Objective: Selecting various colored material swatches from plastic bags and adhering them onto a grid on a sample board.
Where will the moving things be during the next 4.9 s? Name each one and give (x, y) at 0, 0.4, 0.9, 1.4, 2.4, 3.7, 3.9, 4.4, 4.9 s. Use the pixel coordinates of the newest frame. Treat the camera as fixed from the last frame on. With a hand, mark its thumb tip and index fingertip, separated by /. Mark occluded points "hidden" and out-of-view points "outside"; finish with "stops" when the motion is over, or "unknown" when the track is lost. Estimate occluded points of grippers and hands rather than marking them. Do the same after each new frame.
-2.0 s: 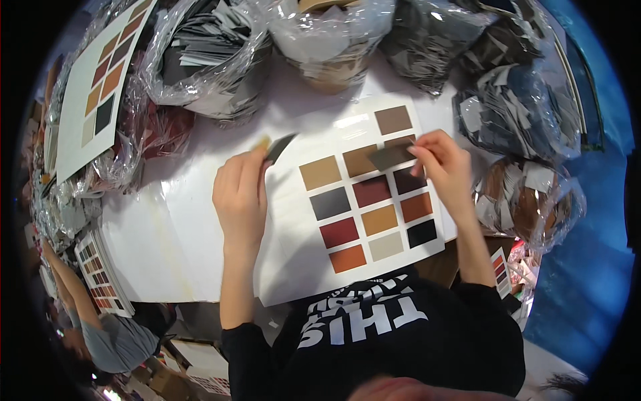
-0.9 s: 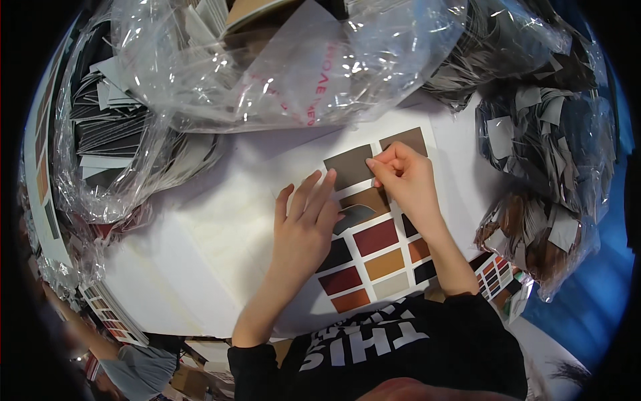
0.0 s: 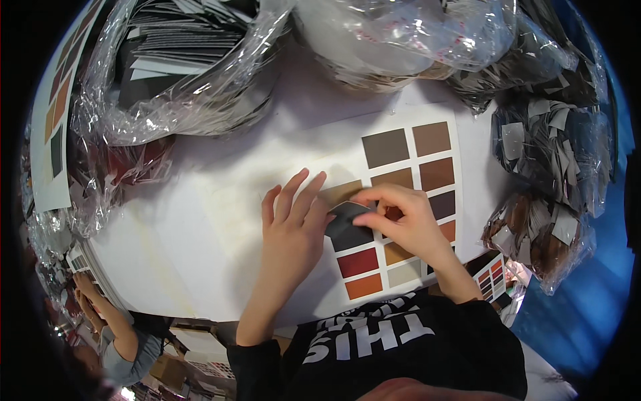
gray swatch: (347, 216) (335, 160) (331, 161) (328, 154) hidden (335, 158) stops
dark blue swatch: hidden hidden hidden hidden hidden (315, 264) (332, 269) (345, 277) (338, 280)
caramel brown swatch: hidden hidden hidden hidden hidden hidden hidden (565, 253) (504, 265)
left hand: (322, 215)/(317, 215) (297, 201)/(293, 175) (313, 203)/(313, 176) (335, 200)/(339, 167) (587, 122)/(578, 97) (293, 266)/(292, 260) (309, 269)/(307, 263) (322, 276)/(322, 269) (314, 275)/(316, 271)
right hand: (361, 215)/(360, 194) (357, 157)/(366, 164) (352, 160)/(360, 166) (358, 156)/(374, 159) (538, 290)/(542, 294) (581, 240)/(582, 232) (579, 243)/(584, 235) (560, 255)/(564, 254) (524, 273)/(530, 265)

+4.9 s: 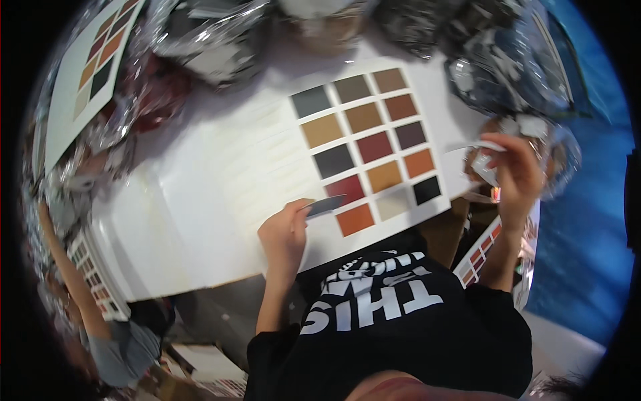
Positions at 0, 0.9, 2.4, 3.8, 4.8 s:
white sample board with swatch grid: (325, 165) (325, 165) (325, 165) (322, 170) (149, 350)
dark blue swatch: (324, 206) (302, 206) (266, 120) (107, 300) (107, 300)
caramel brown swatch: (473, 146) (276, 151) (116, 325) stops
white sample board with swatch grid: (90, 75) (90, 75) (90, 75) (90, 75) (74, 100)
left hand: (303, 210)/(304, 205) (274, 193)/(265, 196) (246, 157)/(246, 144) (330, 168)/(320, 139) (326, 268)/(322, 254)
right hand: (496, 148)/(495, 133) (299, 148)/(307, 153) (283, 114)/(292, 119) (440, 141)/(445, 124) (106, 79)/(110, 83)

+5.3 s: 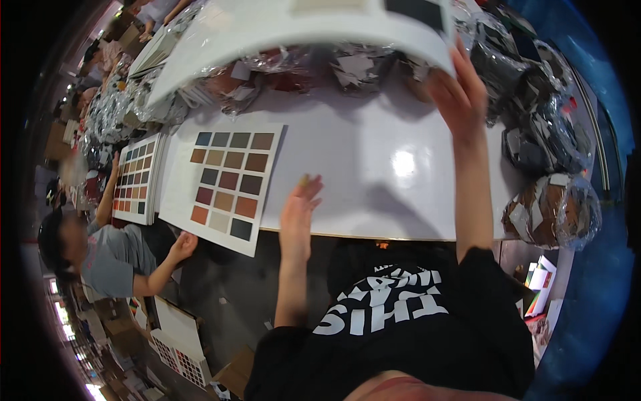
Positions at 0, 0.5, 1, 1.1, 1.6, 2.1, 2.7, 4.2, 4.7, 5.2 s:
white sample board with swatch grid: (311, 25) (409, 180) (408, 184) (401, 182) (391, 177) stops
orange swatch: hidden hidden hidden hidden hidden hidden (221, 56) (393, 220) (393, 220) (395, 228)
left hand: (296, 198)/(305, 178) (262, 202)/(285, 179) (303, 228)/(302, 207) (305, 226)/(301, 207) (222, 87)/(221, 78) (226, 57)/(224, 55) (228, 57)/(224, 54) (382, 213)/(380, 211) (381, 213)/(380, 211) (375, 229)/(380, 219)
right hand: (452, 57)/(444, 39) (490, 248)/(489, 229) (488, 240)/(489, 221) (485, 236)/(486, 215) (483, 166)/(478, 151) (362, 93)/(356, 86) (266, 46)/(263, 44) (414, 195)/(418, 200) (415, 196)/(421, 201) (409, 227)/(413, 231)

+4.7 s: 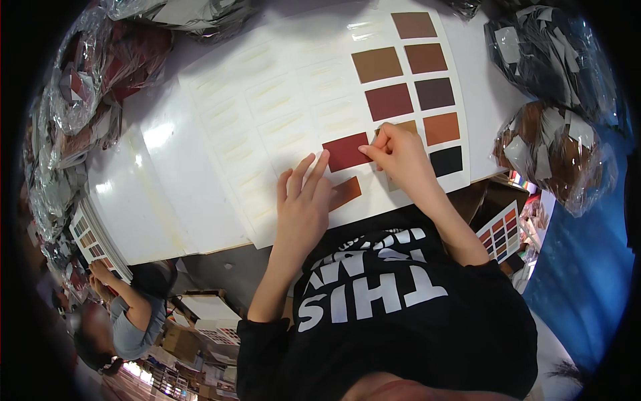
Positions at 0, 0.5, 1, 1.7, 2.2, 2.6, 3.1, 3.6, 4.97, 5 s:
orange swatch: (345, 192) (350, 201) (356, 181) (364, 181) (356, 187) stops
tan swatch: hidden hidden hidden hidden hidden hidden hidden (393, 31) (318, 76) (318, 76)
charcoal black swatch: hidden hidden hidden hidden hidden hidden hidden (166, 157) (322, 128) (323, 127)
left hand: (325, 189)/(323, 190) (326, 213)/(326, 203) (339, 218)/(338, 196) (364, 204)/(367, 178) outside outside outside (196, 129)/(195, 119) (308, 135)/(304, 132) (310, 133)/(305, 131)
right hand: (366, 148)/(377, 153) (368, 197)/(376, 199) (372, 177)/(379, 181) (382, 174)/(399, 176) (395, 84)/(414, 85) unknown

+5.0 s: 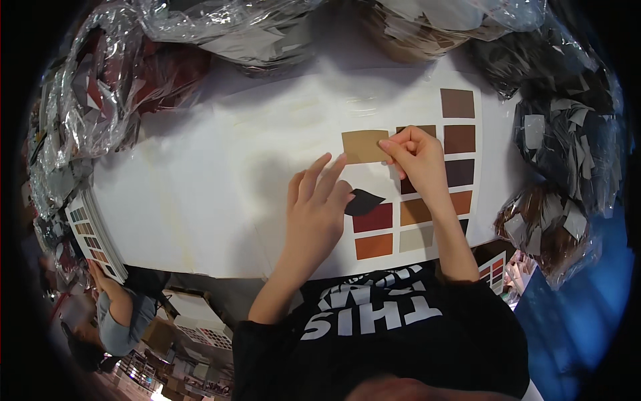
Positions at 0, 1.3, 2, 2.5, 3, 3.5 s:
charcoal black swatch: (364, 203) (358, 210) (368, 183) (368, 180) (369, 177) (378, 183)
left hand: (344, 194)/(340, 193) (336, 211)/(337, 206) (344, 212)/(345, 189) (350, 211)/(350, 193) (381, 204)/(390, 182) unknown
right hand: (384, 142)/(390, 147) (375, 209)/(377, 202) (386, 181)/(394, 188) (384, 179)/(395, 188) (438, 215)/(450, 221) (595, 236)/(600, 230)

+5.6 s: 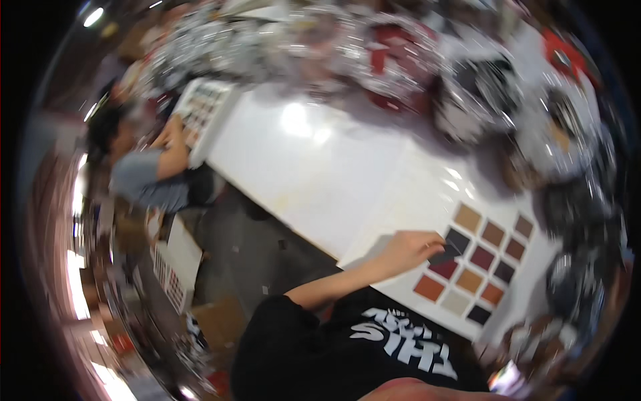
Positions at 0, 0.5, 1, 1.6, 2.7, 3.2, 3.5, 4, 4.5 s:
olive-brown swatch: hidden (501, 223) (486, 215) (480, 217) (493, 211) stops
gray swatch: (446, 253) (447, 246) (472, 233) (475, 232) (468, 196) (465, 195) (464, 195) (468, 187) hidden
left hand: (440, 249)/(440, 244) (439, 240)/(441, 236) (461, 223)/(466, 220) (468, 227)/(469, 221) (435, 195)/(450, 179) (439, 207)/(451, 193) (438, 211)/(450, 195) (463, 216)/(476, 199) (597, 279)/(603, 274)
right hand: (617, 271)/(623, 260) (513, 226)/(511, 223) (502, 213)/(504, 221) (497, 215)/(497, 224) (479, 201)/(482, 206) (475, 199)/(475, 204) (472, 199)/(478, 209) (480, 250)/(484, 258) (505, 333)/(506, 342)

